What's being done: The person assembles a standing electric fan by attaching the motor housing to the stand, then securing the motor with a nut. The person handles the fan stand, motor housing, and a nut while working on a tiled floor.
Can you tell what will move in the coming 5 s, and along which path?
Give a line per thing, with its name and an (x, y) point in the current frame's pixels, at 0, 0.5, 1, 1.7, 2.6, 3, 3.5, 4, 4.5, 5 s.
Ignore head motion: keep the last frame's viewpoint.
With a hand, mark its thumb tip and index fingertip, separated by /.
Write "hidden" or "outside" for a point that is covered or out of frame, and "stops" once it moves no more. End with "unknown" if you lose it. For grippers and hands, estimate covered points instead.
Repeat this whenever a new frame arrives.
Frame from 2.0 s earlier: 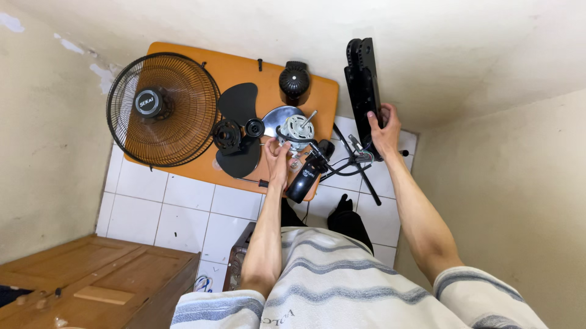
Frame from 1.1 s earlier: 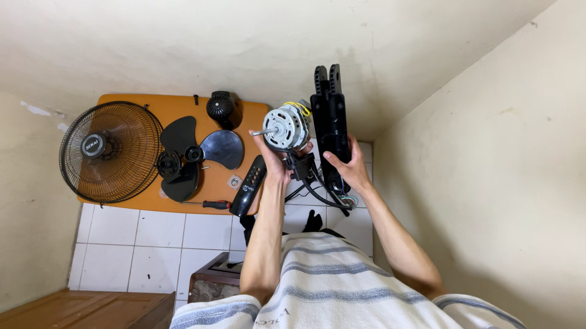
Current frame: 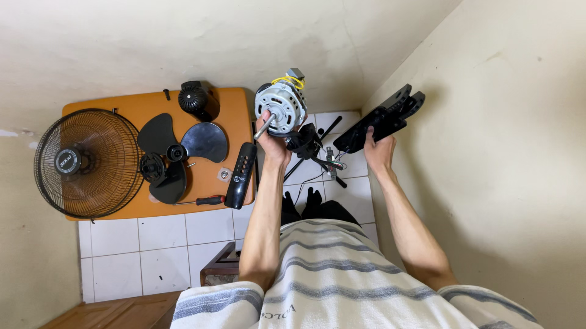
silver fan motor: (280, 108) (267, 100) (255, 82) (261, 115) (257, 135) (252, 144) (252, 149) (258, 144) (304, 141) (324, 134)
fan stand with black neck housing: (379, 121) (376, 121) (350, 107) (337, 119) (327, 120) (324, 143) (322, 139) (322, 140) (306, 163) (306, 154)
left hand: (264, 114)/(283, 104) (247, 110)/(268, 88) (243, 94)/(251, 76) (243, 117)/(257, 109) (249, 145)/(260, 130) (242, 153)/(254, 138) (242, 157)/(252, 141) (249, 151)/(260, 134) (294, 141)/(297, 129) (316, 134)/(319, 120)
right hand: (370, 129)/(370, 132) (369, 127)/(370, 135) (345, 108)/(346, 113) (337, 119)/(338, 128) (333, 118)/(336, 114) (327, 145)/(329, 144) (325, 139)/(328, 142) (322, 142)/(326, 147) (334, 158)/(342, 135) (328, 139)/(328, 119)

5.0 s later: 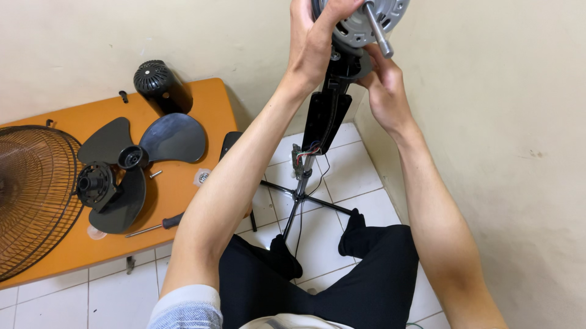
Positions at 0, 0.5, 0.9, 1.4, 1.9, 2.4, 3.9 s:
left hand: (349, 4)/(346, 6) outside/(347, 8) outside/(348, 9) outside/(343, 11) (354, 6)/(350, 2) (357, 20)/outside (343, 59)/(337, 28)
right hand: (359, 69)/(353, 41) (354, 78)/(352, 62) (356, 83)/(354, 69) (358, 86)/(355, 70) (358, 83)/(366, 58) (363, 80)/(367, 53) (370, 65)/(361, 40)

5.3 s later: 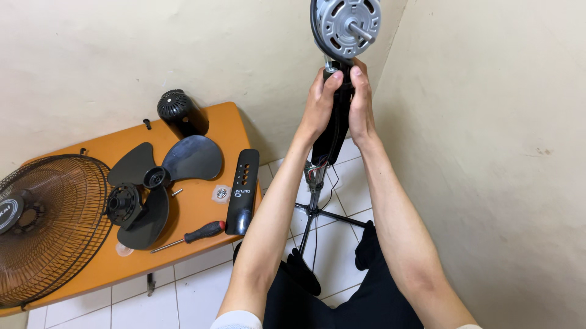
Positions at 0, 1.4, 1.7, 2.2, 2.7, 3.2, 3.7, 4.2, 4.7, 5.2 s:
silver fan motor: (348, 26) (358, 40) (356, 46) (356, 45) (358, 45) (357, 50) (359, 45) (346, 36) (343, 31) (346, 29)
left hand: (337, 73)/(344, 73) (344, 78)/(345, 68) (339, 79)/(346, 68) (339, 78)/(347, 71) (340, 81)/(348, 72) (339, 80)/(349, 72) (338, 71)/(341, 55) (335, 56)/(342, 55) (333, 54)/(339, 52) (336, 49)/(339, 49)
right hand: (358, 71)/(343, 58) (364, 75)/(346, 71) (362, 75)/(344, 72) (366, 74)/(349, 80) (367, 79)/(347, 72) (367, 76)/(345, 71) (366, 73)/(358, 53) (358, 56)/(345, 59) (354, 48)/(344, 52) (354, 42)/(344, 49)

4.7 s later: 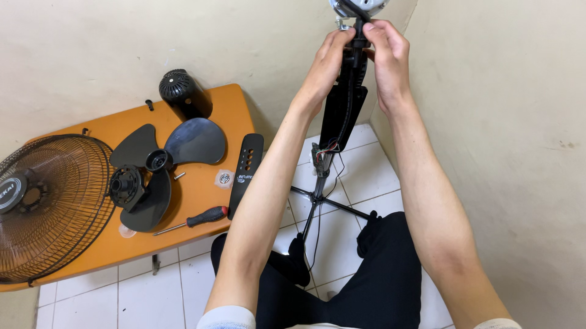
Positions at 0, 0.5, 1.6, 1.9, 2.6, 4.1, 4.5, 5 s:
small silver bolt: (179, 175) (179, 175) (179, 175) (179, 175) (179, 175) hidden (213, 151) (234, 134)
left hand: (345, 33)/(351, 32) (348, 27)/(351, 28) (336, 63)/(317, 35) (319, 88)/(298, 52) (235, 141)/(207, 116) (194, 194)/(187, 194) (220, 155)/(215, 154) (235, 135)/(235, 131)
right hand: (369, 26)/(358, 31) (369, 19)/(357, 28) (368, 51)/(383, 29) (350, 74)/(358, 48) (244, 132)/(233, 109) (225, 183)/(220, 165) (227, 159)/(223, 144) (246, 138)/(246, 125)

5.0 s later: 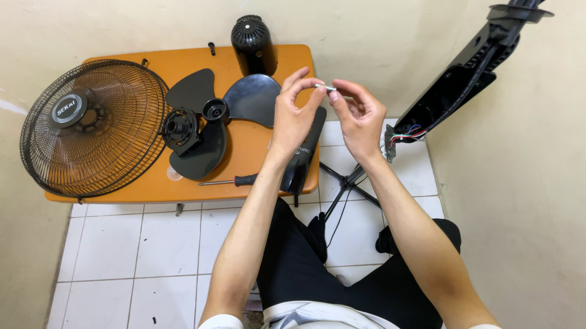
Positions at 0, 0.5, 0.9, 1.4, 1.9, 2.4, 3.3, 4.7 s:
fan stand with black neck housing: (453, 87) (453, 87) (440, 109) (443, 113) (444, 115) (436, 114) (436, 115) (435, 120)
small silver bolt: (325, 88) (465, 79) (506, 80) (493, 74) (493, 75) (487, 75) (486, 76) (485, 82)
left hand: (323, 89)/(322, 85) (426, 59)/(414, 39) (514, 24)/(488, 35) (509, 31)/(500, 39) (497, 38)/(489, 49) (491, 34)/(478, 47) (492, 44)/(483, 53) (495, 44)/(489, 41)
right hand: (335, 96)/(337, 82) (485, 79)/(486, 67) (526, 82)/(526, 76) (509, 77)/(504, 71) (506, 76)/(499, 71) (498, 75)/(498, 70) (497, 75)/(493, 68) (489, 86)/(492, 79)

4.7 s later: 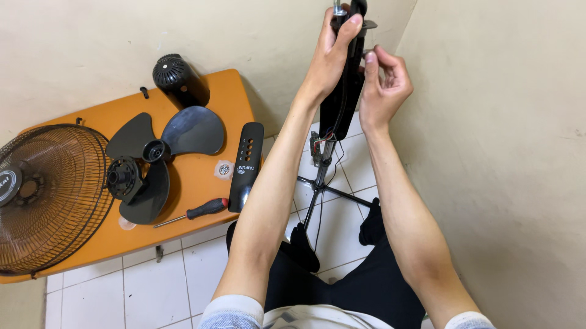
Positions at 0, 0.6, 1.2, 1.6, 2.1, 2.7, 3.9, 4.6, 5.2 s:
silver fan motor: hidden outside outside outside outside outside (277, 5) (207, 36) (165, 57)
fan stand with black neck housing: (341, 99) (341, 104) (336, 100) (340, 103) (335, 99) (339, 101) (304, 99) (270, 111) (251, 125)
small silver bolt: (368, 52) (365, 51) (361, 49) (360, 49) (358, 49) (364, 45) (311, 64) hidden hidden
left hand: (356, 19)/(356, 16) (358, 56)/(349, 20) (345, 23)/(349, 22) (353, 45)/(353, 18) (346, 31)/(345, 22) (352, 34)/(350, 26) (272, 49)/(301, 26) (214, 75)/(245, 39) (186, 99)/(213, 62)
right hand: (372, 55)/(375, 48) (372, 51)/(371, 45) (368, 51)/(367, 44) (371, 54)/(369, 47) (362, 52)/(363, 46) (367, 50)/(368, 42) (320, 64)/(318, 56) (265, 78)/(275, 91) (230, 102)/(245, 98)

